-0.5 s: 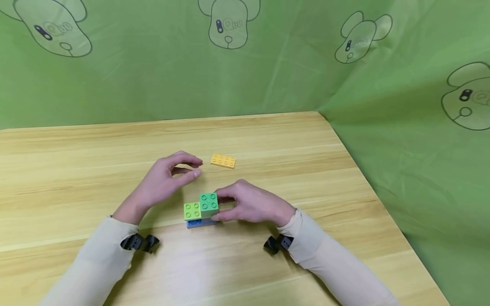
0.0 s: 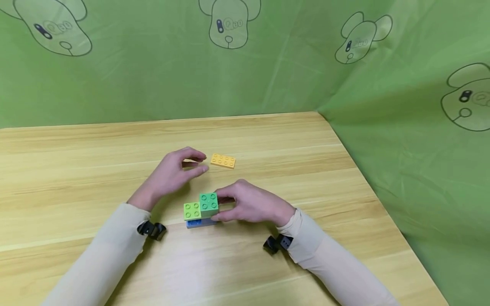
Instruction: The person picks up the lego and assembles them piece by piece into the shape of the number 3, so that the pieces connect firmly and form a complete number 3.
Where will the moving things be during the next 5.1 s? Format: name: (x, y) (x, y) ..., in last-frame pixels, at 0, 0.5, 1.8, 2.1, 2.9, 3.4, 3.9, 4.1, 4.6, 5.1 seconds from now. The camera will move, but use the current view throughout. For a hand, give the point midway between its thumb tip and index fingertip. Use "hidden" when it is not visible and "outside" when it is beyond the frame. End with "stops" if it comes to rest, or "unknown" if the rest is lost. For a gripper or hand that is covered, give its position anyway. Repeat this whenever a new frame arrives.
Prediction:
yellow flat lego plate: (223, 161) (223, 161) (224, 161) (219, 160) (199, 161) (188, 163) (184, 165) (184, 166) (182, 169) (182, 172)
left hand: (219, 163) (229, 158) (230, 161) (225, 159) (204, 162) (194, 164) (189, 166) (189, 166) (187, 170) (188, 174)

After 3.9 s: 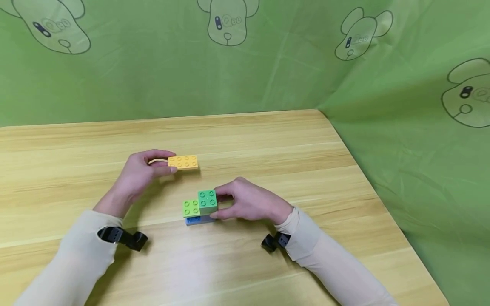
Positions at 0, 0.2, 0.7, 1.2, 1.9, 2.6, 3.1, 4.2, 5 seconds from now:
yellow flat lego plate: (183, 162) (183, 163) (181, 166) (182, 170) (175, 171) (174, 175) (179, 176) (185, 186) (194, 192)
left hand: (189, 163) (189, 164) (186, 167) (187, 171) (181, 172) (179, 176) (183, 178) (187, 188) (196, 194)

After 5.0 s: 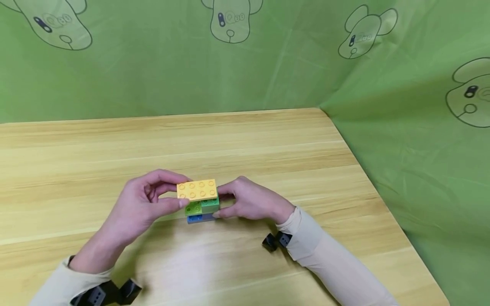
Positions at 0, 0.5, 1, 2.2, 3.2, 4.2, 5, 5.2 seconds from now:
yellow flat lego plate: (197, 190) (200, 193) (200, 196) (200, 196) (199, 196) (200, 196) (203, 157) (205, 152)
green and blue lego stack: (203, 209) (203, 211) (203, 212) (203, 213) (203, 213) (203, 214) (210, 189) (208, 183)
left hand: (199, 192) (203, 195) (205, 196) (205, 198) (205, 199) (204, 202) (207, 183) (206, 175)
right hand: (223, 209) (222, 208) (223, 209) (223, 200) (222, 196) (224, 194) (228, 158) (229, 153)

